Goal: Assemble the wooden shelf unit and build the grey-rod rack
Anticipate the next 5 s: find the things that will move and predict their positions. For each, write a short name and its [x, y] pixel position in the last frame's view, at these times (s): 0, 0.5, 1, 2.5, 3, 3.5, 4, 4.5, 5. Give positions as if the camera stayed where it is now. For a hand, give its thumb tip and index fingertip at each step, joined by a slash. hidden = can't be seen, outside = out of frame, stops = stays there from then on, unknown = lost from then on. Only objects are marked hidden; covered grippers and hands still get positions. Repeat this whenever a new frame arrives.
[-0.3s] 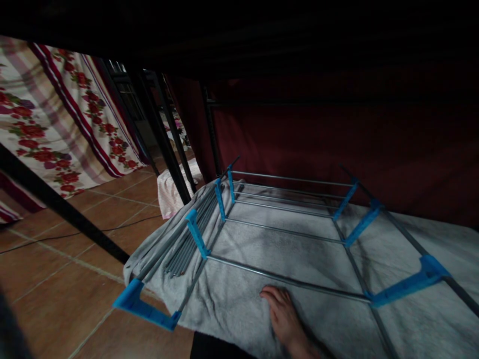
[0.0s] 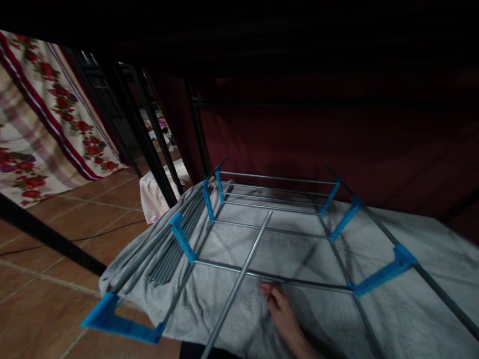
grey metal rod: hidden [272, 289] [279, 261] [261, 218] [260, 202] [267, 196] [269, 196] [265, 193] [249, 209]
right hand: [267, 296]/[258, 290] [295, 263]/[290, 253] [313, 231]/[309, 232] [318, 207]/[317, 208] [312, 213]/[308, 210] [307, 210]/[300, 200] [284, 202]/[275, 195] [282, 199]/[276, 194] [286, 216]/[280, 212]

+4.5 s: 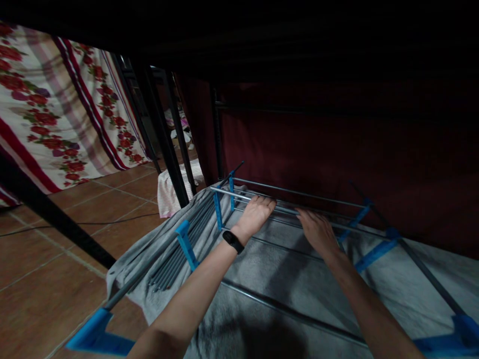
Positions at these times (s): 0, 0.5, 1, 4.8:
grey metal rod: [281, 208] [261, 223] [275, 237] [265, 236]
left hand: [270, 209]/[275, 207] [256, 225]/[264, 223] [270, 237]/[272, 234] [223, 223]/[223, 213]
right hand: [300, 218]/[293, 211] [302, 237]/[295, 231] [314, 250]/[307, 244] [223, 223]/[222, 225]

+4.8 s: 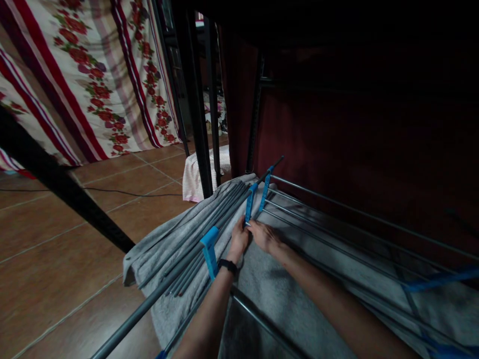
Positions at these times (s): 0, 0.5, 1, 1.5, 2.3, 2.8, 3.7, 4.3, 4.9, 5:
grey metal rod: [303, 259] [304, 260] [303, 261] [308, 262] [313, 265] [313, 265] [314, 265] [315, 267] [318, 264] [318, 263]
right hand: [250, 228]/[248, 229] [250, 230]/[249, 229] [250, 230]/[249, 229] [253, 229]/[249, 222] [252, 230]/[247, 222] [252, 229]/[247, 222] [254, 230]/[253, 220] [265, 233]/[266, 236] [265, 234]/[264, 233] [265, 237]/[263, 229]

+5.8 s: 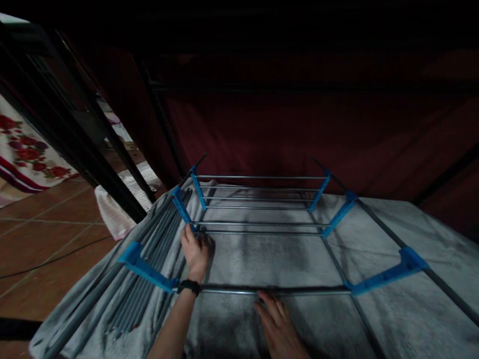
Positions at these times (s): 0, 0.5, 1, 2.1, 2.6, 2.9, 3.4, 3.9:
left hand: [201, 238]/[191, 223] [220, 233]/[228, 219] [227, 228]/[227, 223] [230, 228]/[224, 227] [229, 226]/[224, 228] [226, 226]/[224, 227] stops
right hand: [272, 323]/[253, 304] [280, 266]/[270, 252] [261, 229]/[262, 225] [257, 228]/[263, 229] stops

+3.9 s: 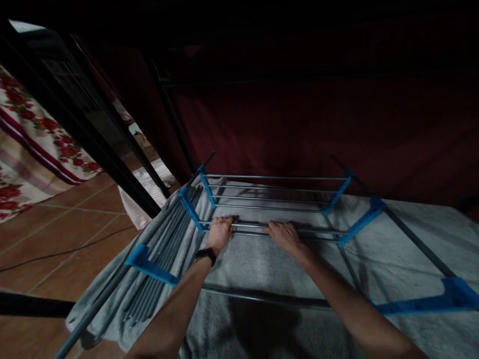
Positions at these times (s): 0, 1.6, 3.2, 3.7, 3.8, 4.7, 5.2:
right hand: [265, 230]/[271, 230] [265, 230]/[272, 230] [248, 186]/[246, 178] [228, 181]/[229, 180] stops

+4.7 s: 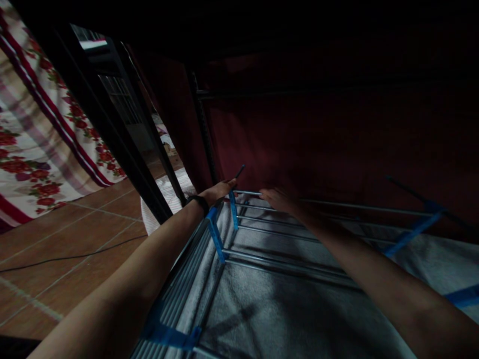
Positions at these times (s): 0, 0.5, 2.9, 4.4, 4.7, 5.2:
left hand: [238, 180]/[240, 184] [237, 179]/[241, 188] [331, 210]/[336, 202] [400, 213]/[406, 213] stops
right hand: [261, 197]/[261, 198] [260, 196]/[261, 200] [436, 207]/[429, 210] [422, 206]/[408, 208] [419, 206]/[406, 208] [416, 205]/[409, 211]

